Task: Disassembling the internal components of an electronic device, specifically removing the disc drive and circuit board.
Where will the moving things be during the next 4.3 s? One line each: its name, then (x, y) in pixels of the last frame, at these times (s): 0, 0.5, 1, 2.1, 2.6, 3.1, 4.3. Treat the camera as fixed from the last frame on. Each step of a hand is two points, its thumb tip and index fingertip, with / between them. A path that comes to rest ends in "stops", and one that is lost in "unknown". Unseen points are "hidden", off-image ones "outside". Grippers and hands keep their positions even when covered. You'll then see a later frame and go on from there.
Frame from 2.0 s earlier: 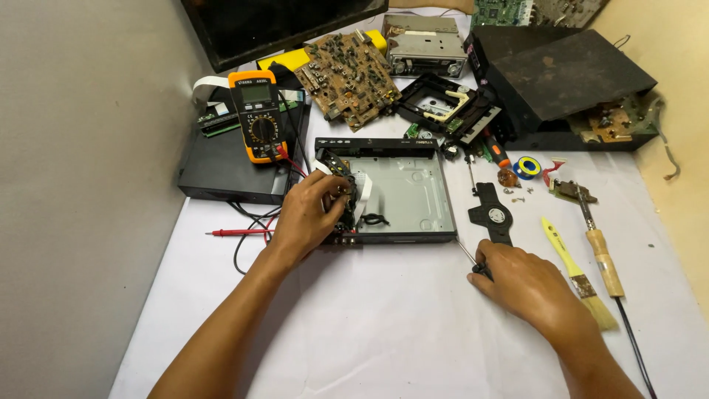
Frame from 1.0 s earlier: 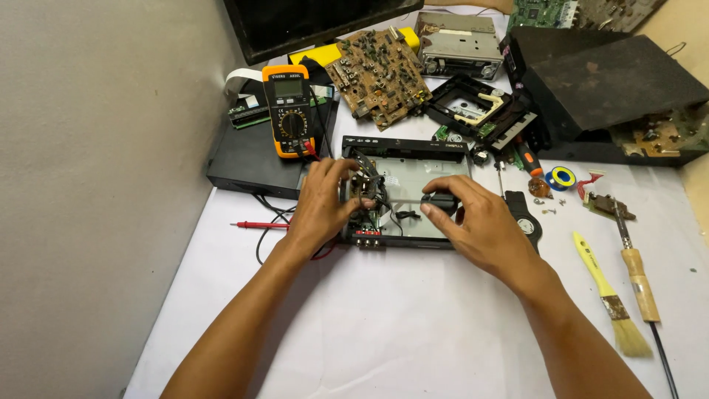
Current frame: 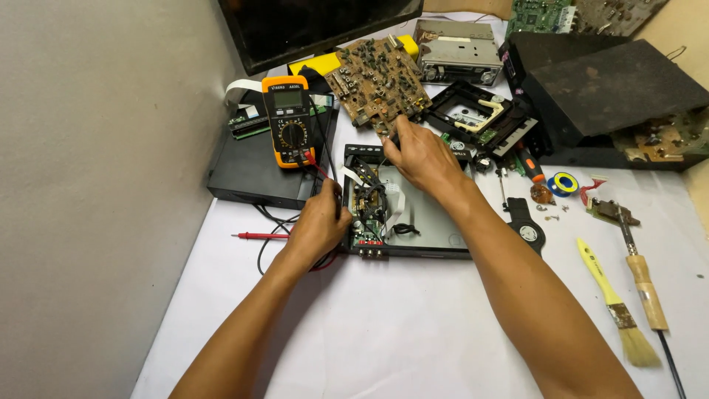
black-handled screwdriver: (392, 142) (385, 139) (374, 152) stops
right hand: (385, 143)/(399, 142) (376, 140)/(393, 138) (358, 142)/(374, 135) (377, 157)/(377, 156) (358, 157)/(361, 137) (375, 156)/(360, 140) (372, 145)/(381, 140)

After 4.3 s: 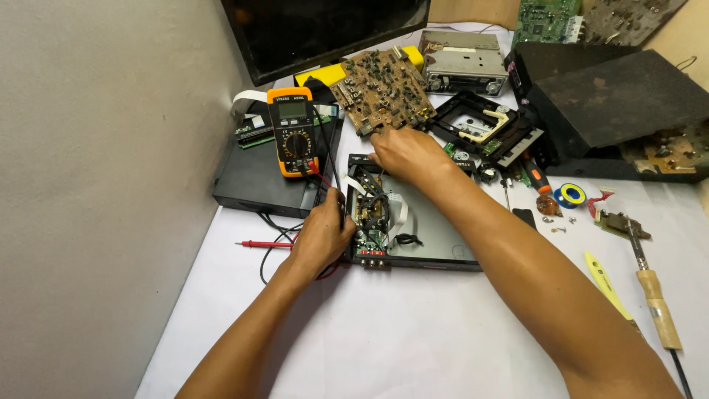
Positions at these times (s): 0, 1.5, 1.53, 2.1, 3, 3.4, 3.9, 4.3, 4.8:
black-handled screwdriver: (381, 166) (383, 168) (382, 167) (382, 169) (382, 168) (397, 165) (400, 160) hidden hidden
left hand: (347, 220)/(342, 203) (374, 207)/(356, 207) (374, 207)/(356, 207) (373, 205)/(356, 206) (371, 203)/(356, 204) (371, 200)/(362, 196) stops
right hand: (375, 155)/(385, 150) (376, 154)/(391, 153) (378, 157)/(383, 153) (365, 163)/(387, 143) (369, 163)/(384, 145) (402, 163)/(390, 152) (389, 167)/(393, 171) (384, 173)/(385, 177) (391, 179)/(384, 178)

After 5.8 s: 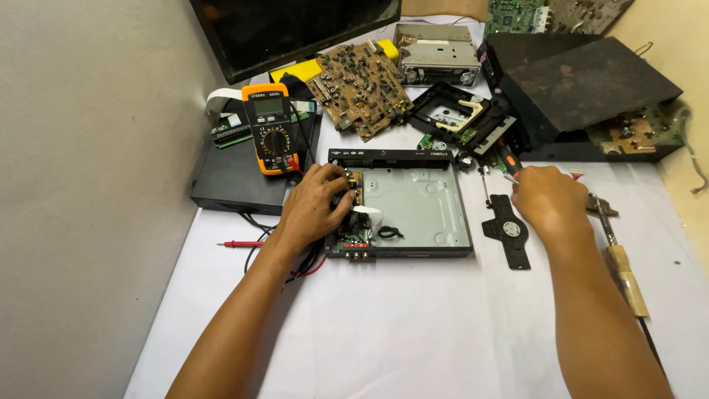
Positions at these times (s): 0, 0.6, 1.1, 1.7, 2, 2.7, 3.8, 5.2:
black-handled screwdriver: (514, 180) (501, 179) (408, 223) (387, 217) (380, 211) (396, 198) (373, 187) hidden
left hand: (353, 193)/(348, 189) (350, 238)/(369, 193) (364, 227)/(370, 196) (336, 209)/(348, 188) (343, 194)/(340, 186) (349, 203)/(367, 170) (349, 206)/(359, 182) (350, 207)/(352, 173)
right hand: (526, 191)/(522, 195) (508, 194)/(502, 173) (401, 230)/(395, 217) (381, 223)/(378, 208) (373, 218)/(371, 201) (389, 199)/(391, 190) (365, 196)/(372, 186) (351, 190)/(364, 192)

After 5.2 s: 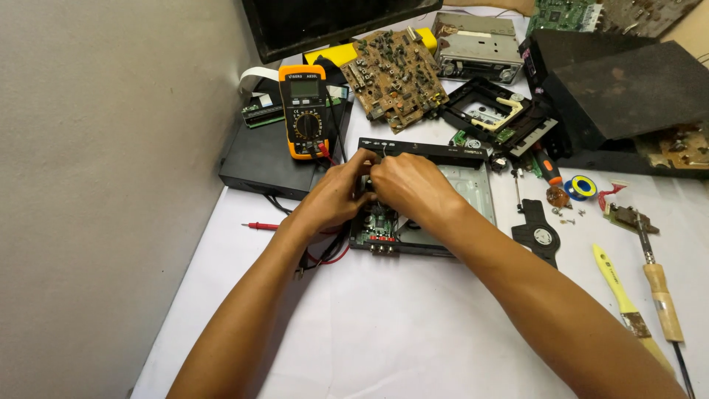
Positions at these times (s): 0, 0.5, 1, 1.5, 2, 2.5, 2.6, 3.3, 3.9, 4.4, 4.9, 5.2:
left hand: (376, 199)/(381, 165) (370, 199)/(377, 167) (372, 196)/(377, 166) (369, 191)/(370, 184) (371, 185)/(371, 183) (368, 186)/(372, 185) (367, 186)/(373, 184) (372, 187)/(375, 182) stops
right hand: (378, 182)/(390, 186) (392, 183)/(375, 187) (367, 181)/(382, 165) (376, 189)/(374, 177) (374, 178)/(390, 166) (380, 198)/(376, 188) (375, 179)/(390, 170) (388, 187)/(392, 170) (380, 182)/(390, 167) (376, 191)/(379, 165) (403, 191)/(378, 174) (383, 193)/(375, 177)

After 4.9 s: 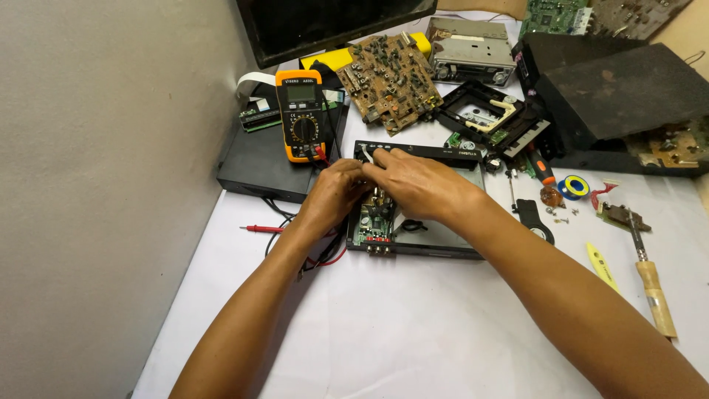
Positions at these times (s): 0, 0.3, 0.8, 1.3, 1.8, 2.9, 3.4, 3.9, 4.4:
black-handled screwdriver: (377, 188) (378, 188) (378, 186) (379, 184) (446, 278) (454, 292) stops
disc drive mechanism with white ribbon cable: (371, 192) (372, 192) (371, 191) (373, 193) (386, 199) (379, 203) stops
left hand: (371, 188)/(372, 183) (372, 189)/(370, 184) (370, 189)/(370, 187) (372, 189)/(372, 186) (386, 204)/(379, 203) (377, 197)/(377, 193) (376, 202)/(381, 199) stops
right hand: (400, 192)/(376, 175) (381, 194)/(373, 179) (382, 197)/(381, 174) (386, 187)/(388, 173) (433, 255)/(431, 249) (451, 275)/(454, 277) stops

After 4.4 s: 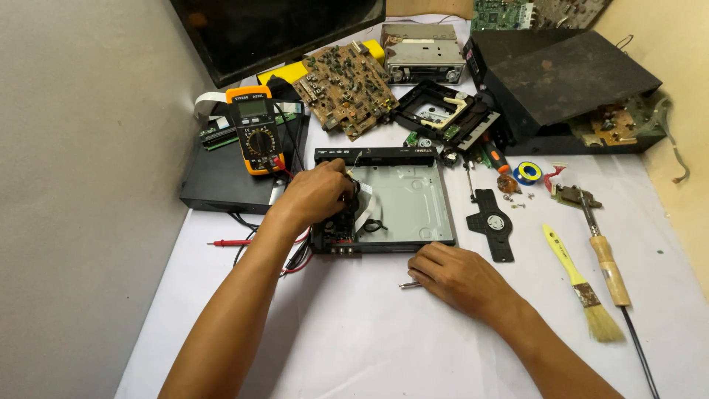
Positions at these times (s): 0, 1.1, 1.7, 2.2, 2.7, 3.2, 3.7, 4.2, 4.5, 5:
black-handled screwdriver: (415, 285) (467, 226) (503, 260) (482, 238) (455, 245) (447, 235) (455, 225) (465, 264) (455, 290) (461, 254)
open DVD player chassis: (383, 201) (383, 201) (393, 238) (405, 290) (399, 314) (411, 307) stops
disc drive mechanism with white ribbon cable: (343, 207) (341, 199) (349, 204) (391, 236) (390, 256) (391, 248) (378, 237) (395, 269) (403, 281) (406, 274)
left hand: (338, 207)/(343, 205) (316, 196)/(310, 189) (337, 178)/(348, 170) (402, 208)/(404, 214) (406, 233)/(411, 235) (386, 287)/(405, 217) (379, 243)/(382, 226) (409, 298)/(410, 261) (412, 296)/(412, 271) (395, 278)/(404, 269)
right hand: (412, 272)/(417, 271) (449, 229)/(462, 219) (471, 262)/(494, 283) (460, 236)/(465, 223) (439, 266)/(435, 233) (436, 234)/(436, 229) (444, 224)/(434, 218) (463, 264)/(437, 254) (463, 292)/(446, 281) (450, 253)/(443, 224)

